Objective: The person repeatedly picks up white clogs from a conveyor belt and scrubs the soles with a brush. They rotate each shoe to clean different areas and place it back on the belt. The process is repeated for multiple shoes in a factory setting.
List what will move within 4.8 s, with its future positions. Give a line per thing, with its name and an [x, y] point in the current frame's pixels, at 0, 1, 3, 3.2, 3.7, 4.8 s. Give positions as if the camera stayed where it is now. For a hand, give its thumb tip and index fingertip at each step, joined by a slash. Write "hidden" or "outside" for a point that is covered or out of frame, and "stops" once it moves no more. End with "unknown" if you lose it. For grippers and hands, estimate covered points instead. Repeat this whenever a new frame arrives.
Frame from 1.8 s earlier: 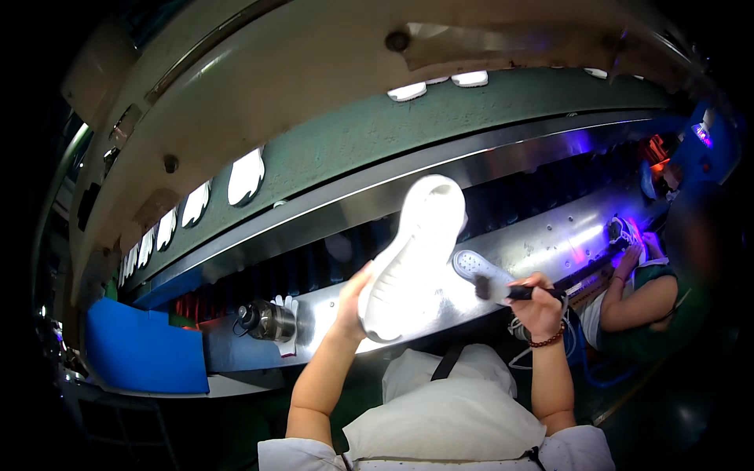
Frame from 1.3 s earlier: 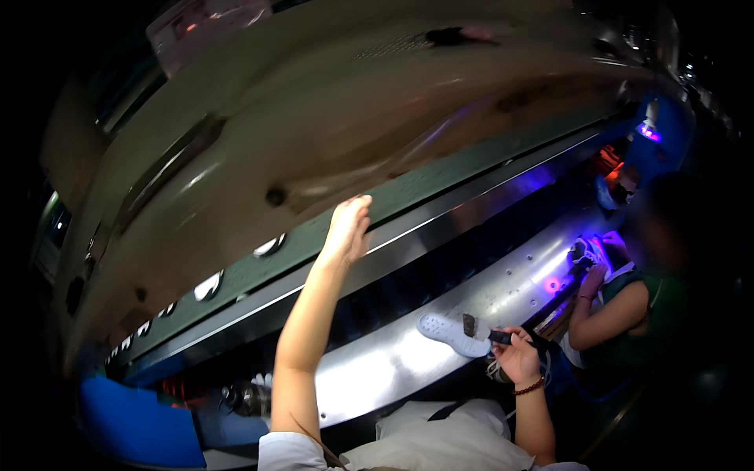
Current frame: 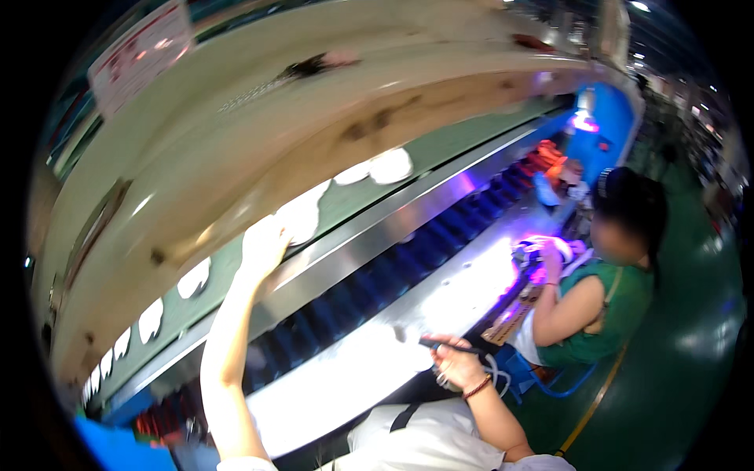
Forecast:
black-handled brush with tube: [431, 343] [332, 340] [339, 388] [336, 385] [336, 385] [373, 393]
white shoe sole with black toe: [299, 215] [314, 382] [232, 376] [230, 364] [257, 344] [295, 382]
left hand: [285, 238]/[277, 237] [283, 379]/[328, 354] [207, 393]/[235, 340] [210, 380]/[241, 331] [249, 377]/[285, 340] [274, 379]/[303, 371]
right hand: [437, 349]/[431, 337] [341, 338]/[336, 331] [346, 400]/[331, 391] [347, 394]/[334, 383] [348, 401]/[335, 392] [374, 400]/[363, 396]

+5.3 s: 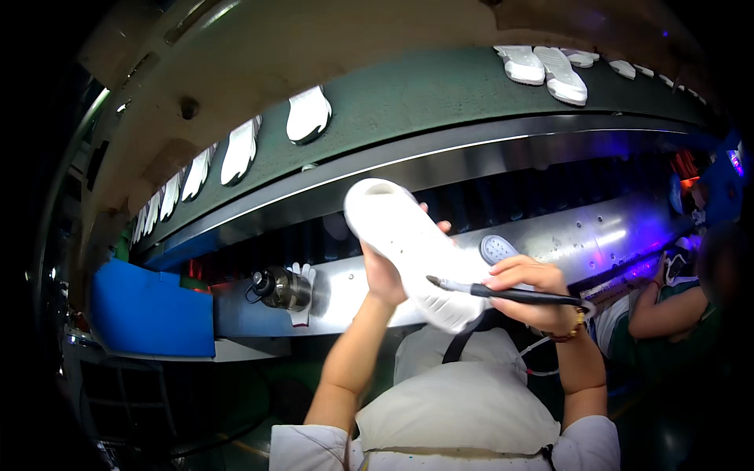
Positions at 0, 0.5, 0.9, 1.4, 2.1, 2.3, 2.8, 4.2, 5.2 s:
black-handled brush with tube: [495, 292] [494, 326] [496, 288] [490, 283] [509, 290] [526, 281] [546, 290] [522, 289] [517, 290]
white shoe sole with black toe: [412, 253] [417, 261] [402, 248] [440, 197] [498, 221] [506, 247] [489, 270] [494, 187] [519, 201]
left hand: [362, 226]/[416, 207] [349, 235]/[417, 209] [327, 237]/[405, 199] [369, 249]/[440, 206] [447, 228]/[475, 222] [467, 237]/[482, 246] [455, 253]/[461, 265] [444, 239]/[458, 208] [486, 241]/[487, 212]
right hand: [498, 303]/[495, 288] [481, 327]/[477, 318] [492, 308]/[487, 295] [498, 294]/[492, 276] [512, 305]/[502, 297] [527, 305]/[515, 296] [544, 299]/[534, 289] [505, 290]/[494, 277] [507, 285]/[492, 277]

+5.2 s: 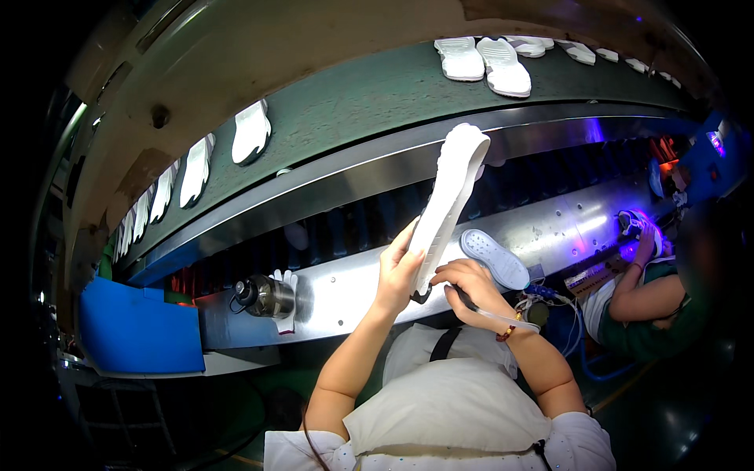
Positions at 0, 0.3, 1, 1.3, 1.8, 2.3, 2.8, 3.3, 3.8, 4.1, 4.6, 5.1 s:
black-handled brush with tube: [464, 297] [465, 301] [491, 291] [490, 291] [485, 295] [524, 275] [537, 282] [548, 284] [534, 254] [498, 257] [485, 256] [490, 244]
white shoe sole with black toe: [449, 206] [453, 208] [481, 194] [482, 193] [486, 196] [461, 193] [357, 90] stops
white shoe sole with black toe: [459, 59] [459, 59] [459, 59] [459, 59] [459, 59] [459, 59] [459, 59] [459, 100] [442, 220] [459, 262] [448, 255] [458, 252]
left hand: [419, 249]/[425, 219] [424, 249]/[427, 218] [435, 245]/[439, 210] [439, 245]/[445, 210] [441, 244]/[446, 212] [415, 235]/[430, 212] [349, 109]/[378, 99] [450, 115]/[439, 112] [389, 265]/[428, 229] [438, 251]/[455, 257] [428, 241]/[449, 246] [454, 248]/[453, 242]
right hand: [452, 292]/[436, 284] [459, 291]/[442, 281] [478, 288]/[461, 277] [471, 288]/[455, 276] [476, 286]/[458, 278] [515, 271]/[503, 258] [524, 275]/[521, 256] [537, 277]/[537, 252] [525, 250]/[522, 206] [490, 284]/[462, 246] [476, 287]/[441, 258] [473, 266]/[460, 236]

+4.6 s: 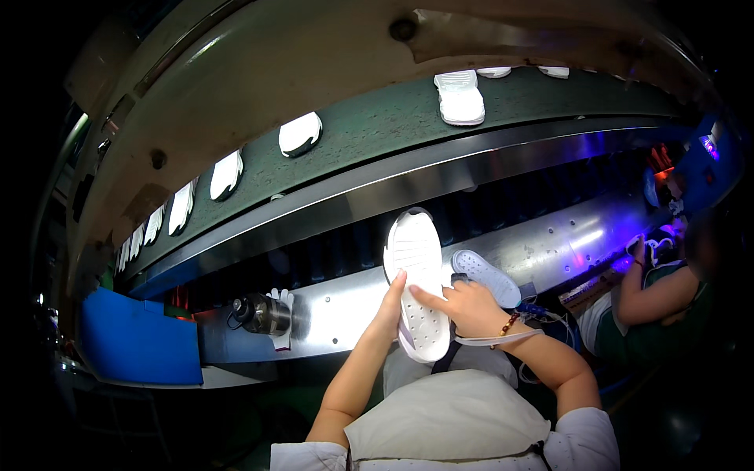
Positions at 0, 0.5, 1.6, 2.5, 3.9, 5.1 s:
black-handled brush with tube: [462, 283] [467, 270] [469, 295] [462, 251] [472, 313] [474, 296]
white shoe sole with black toe: [417, 285] [424, 281] [394, 280] [427, 283] [421, 267] [439, 205]
left hand: [403, 268]/[427, 271] [426, 276]/[429, 268] [389, 275]/[398, 267] [389, 271]/[438, 256] [361, 263]/[420, 236] [370, 263]/[424, 223]
right hand: [454, 313]/[415, 285] [450, 292]/[436, 262] [468, 310]/[447, 282] [469, 253]/[462, 241] [460, 317]/[450, 304] [471, 311]/[463, 294]

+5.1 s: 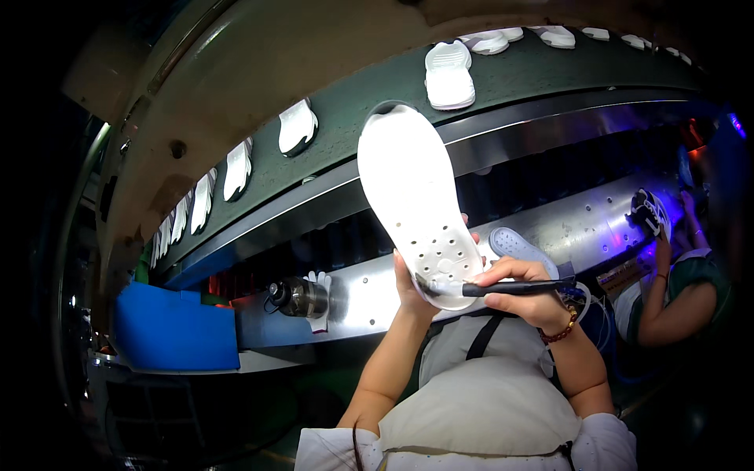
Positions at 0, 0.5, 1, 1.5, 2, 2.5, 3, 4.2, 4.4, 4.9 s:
black-handled brush with tube: [492, 288] [520, 277] [534, 298] [535, 273] [529, 298] [492, 306] [521, 299] [509, 266] [528, 274] [549, 280]
white shoe sole with black toe: [417, 206] [471, 216] [485, 264] [463, 251] [429, 241] [441, 253] [421, 244] [477, 195] [493, 222] [488, 261]
left hand: [381, 255]/[440, 209] [429, 242]/[460, 230] [455, 262]/[477, 258] [416, 247]/[445, 253] [368, 218]/[412, 212] [385, 230]/[432, 204] [356, 233]/[411, 195] [422, 239]/[454, 218] [447, 234]/[472, 229] [466, 246]/[472, 257]
right hand: [489, 305]/[481, 287] [506, 306]/[494, 294] [525, 310]/[509, 303] [524, 289]/[514, 277] [525, 305]/[518, 294] [487, 298]/[481, 291] [503, 312]/[496, 298] [509, 283]/[498, 270] [520, 293]/[508, 284] [537, 292]/[525, 287]

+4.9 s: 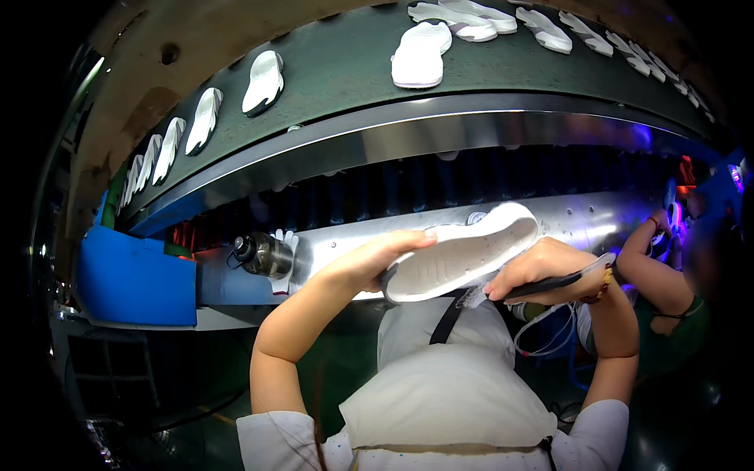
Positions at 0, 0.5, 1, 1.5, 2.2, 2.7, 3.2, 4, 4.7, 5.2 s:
black-handled brush with tube: [524, 288] [525, 262] [502, 265] [472, 220] [495, 222] [481, 244] [499, 263] [532, 256] [545, 263] [558, 283]
white shoe sole with black toe: [461, 254] [446, 241] [446, 227] [455, 219] [460, 228] [462, 240] [442, 235] hidden hidden hidden
left hand: [438, 234]/[444, 246] [411, 230]/[424, 239] [413, 226]/[427, 231] [442, 228]/[449, 224] [442, 238]/[450, 234] [448, 240]/[462, 240] [414, 235]/[430, 240] [393, 70]/[380, 57] [466, 55]/[460, 40] [492, 53]/[494, 41]
right hand: [509, 298]/[497, 290] [519, 275]/[509, 264] [489, 269]/[485, 263] [457, 210]/[460, 228] [493, 203]/[490, 221] [474, 245]/[479, 228] [535, 245]/[503, 254] [573, 253]/[541, 251] [579, 267]/[551, 262] [589, 289]/[566, 281]

